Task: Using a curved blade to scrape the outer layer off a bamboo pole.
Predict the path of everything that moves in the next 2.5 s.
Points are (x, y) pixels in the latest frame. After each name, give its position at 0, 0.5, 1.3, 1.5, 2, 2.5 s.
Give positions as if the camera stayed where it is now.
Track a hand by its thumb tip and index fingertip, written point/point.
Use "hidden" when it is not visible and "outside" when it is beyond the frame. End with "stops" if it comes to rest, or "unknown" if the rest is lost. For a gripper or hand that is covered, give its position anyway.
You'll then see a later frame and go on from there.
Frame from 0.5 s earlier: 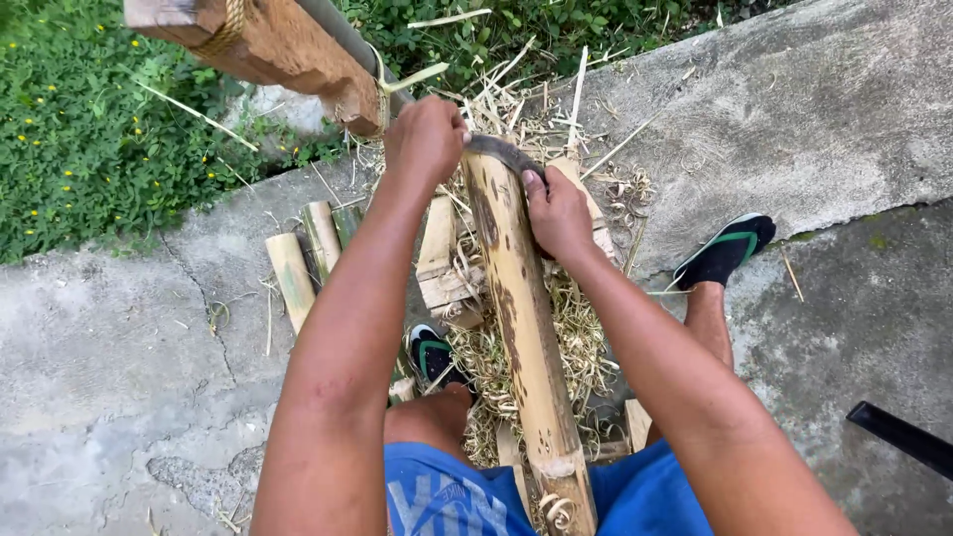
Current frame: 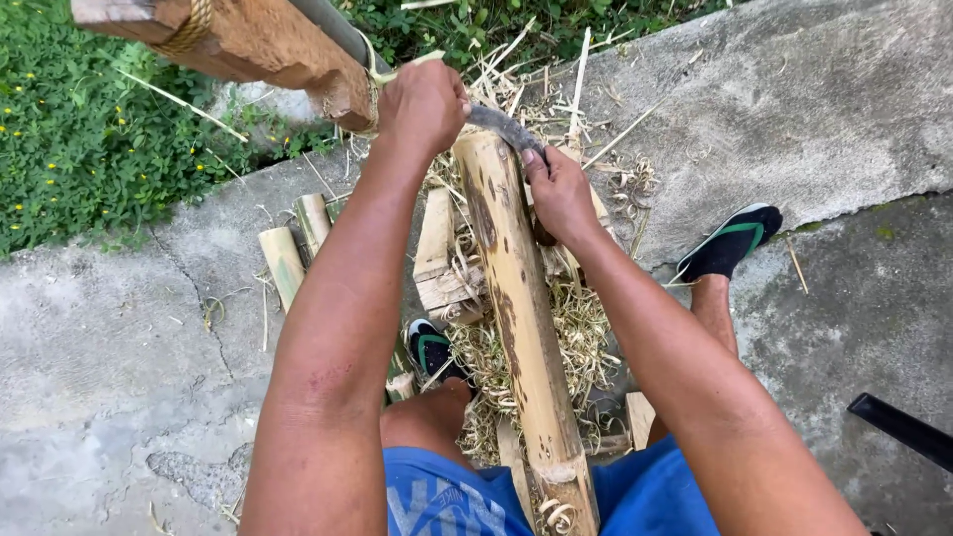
curved metal blade: (505, 127) (503, 145) (498, 132) (495, 122) (499, 169) (494, 138)
left hand: (467, 110)/(459, 112) (457, 138)/(451, 142) (456, 127)/(449, 134) (454, 117)/(446, 126) (445, 158)/(440, 163) (454, 145)/(444, 150)
right hand: (527, 153)/(534, 183) (531, 168)/(531, 185) (528, 148)/(542, 169) (525, 136)/(542, 154) (531, 180)/(540, 198) (527, 149)/(544, 166)

